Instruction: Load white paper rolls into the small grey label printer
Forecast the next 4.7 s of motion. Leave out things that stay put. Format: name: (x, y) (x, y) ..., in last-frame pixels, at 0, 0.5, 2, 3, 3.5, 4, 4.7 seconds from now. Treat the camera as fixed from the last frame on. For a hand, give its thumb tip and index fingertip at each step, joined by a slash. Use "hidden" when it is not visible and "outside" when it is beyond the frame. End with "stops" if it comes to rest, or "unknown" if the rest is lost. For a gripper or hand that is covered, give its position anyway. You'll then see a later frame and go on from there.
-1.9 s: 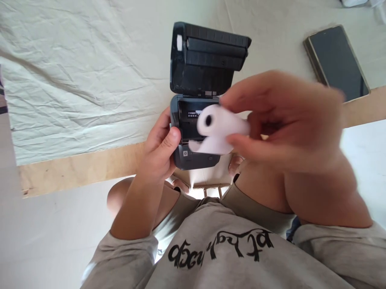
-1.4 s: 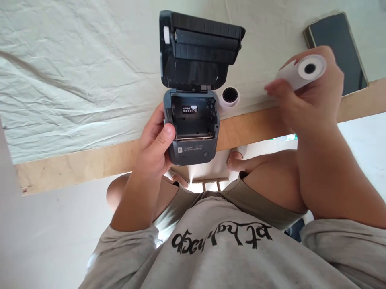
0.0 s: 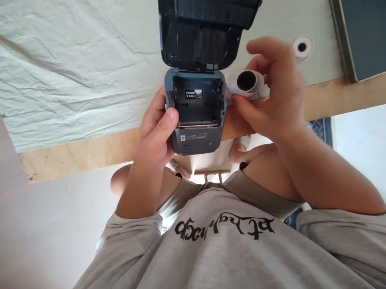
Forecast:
small grey label printer: (196, 96) (197, 96) (199, 92) (193, 94) (195, 95) (201, 108) (197, 110)
thin white paper roll with wide black core: (247, 84) (249, 90) (213, 96) (194, 117) (199, 118) (205, 134) (202, 142)
left hand: (171, 100)/(192, 88) (173, 97)/(192, 87) (170, 104)/(188, 92) (182, 129)/(185, 97) (193, 132)/(171, 73) (197, 143)/(177, 79) (187, 119)/(188, 94)
right hand: (243, 98)/(238, 57) (235, 96)/(236, 86) (210, 105)/(202, 94) (194, 142)/(196, 123) (207, 130)/(214, 93) (248, 95)/(254, 23) (207, 129)/(204, 74)

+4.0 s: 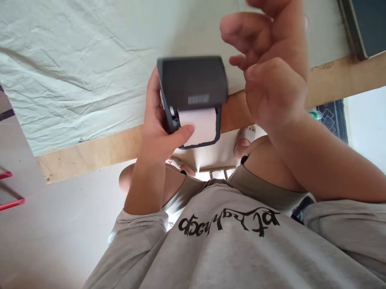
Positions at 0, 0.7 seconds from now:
left hand: (192, 136)/(166, 72) (179, 112)/(179, 87)
right hand: (241, 83)/(239, 3) (200, 121)/(193, 65)

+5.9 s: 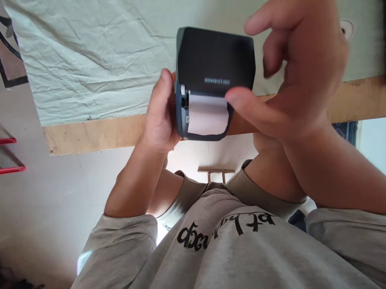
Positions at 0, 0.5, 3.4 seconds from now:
small grey label printer: (211, 83) (217, 73) (205, 78)
thin white paper roll with wide black core: (207, 112) (213, 99) hidden
left hand: (156, 47)/(209, 75) (184, 70)/(210, 78) (174, 76)/(197, 84)
right hand: (229, 91)/(236, 47) (229, 77)/(225, 80) unknown

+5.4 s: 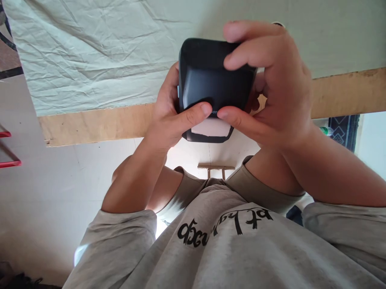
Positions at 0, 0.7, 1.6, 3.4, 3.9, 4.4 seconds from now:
small grey label printer: (212, 88) (213, 89) (215, 84) (219, 69) hidden hidden
thick white paper roll with narrow core: (210, 127) (209, 122) (211, 116) hidden (348, 17) (354, 15)
right hand: (222, 116)/(222, 70) (219, 107)/(218, 57) (224, 109)/(228, 45) unknown

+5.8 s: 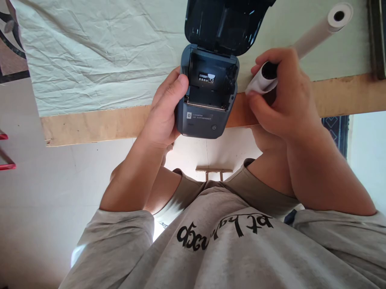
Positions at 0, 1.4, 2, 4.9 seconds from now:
thin white paper roll with wide black core: (264, 78) (208, 84) (208, 100) hidden
left hand: (178, 62)/(205, 77) (178, 69)/(194, 64) (201, 109)/(190, 53) unknown
right hand: (253, 99)/(248, 68) (214, 85)/(214, 97) unknown

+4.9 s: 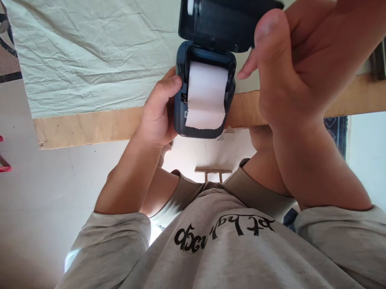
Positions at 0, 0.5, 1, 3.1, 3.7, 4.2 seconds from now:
small grey label printer: hidden (211, 79) (204, 76) (201, 79) (202, 76) (202, 89)
thick white paper roll with narrow core: (319, 31) (319, 31) hidden (208, 71) (203, 97) (204, 117)
thin white paper roll with wide black core: hidden (209, 100) (297, 28) (249, 35) stops

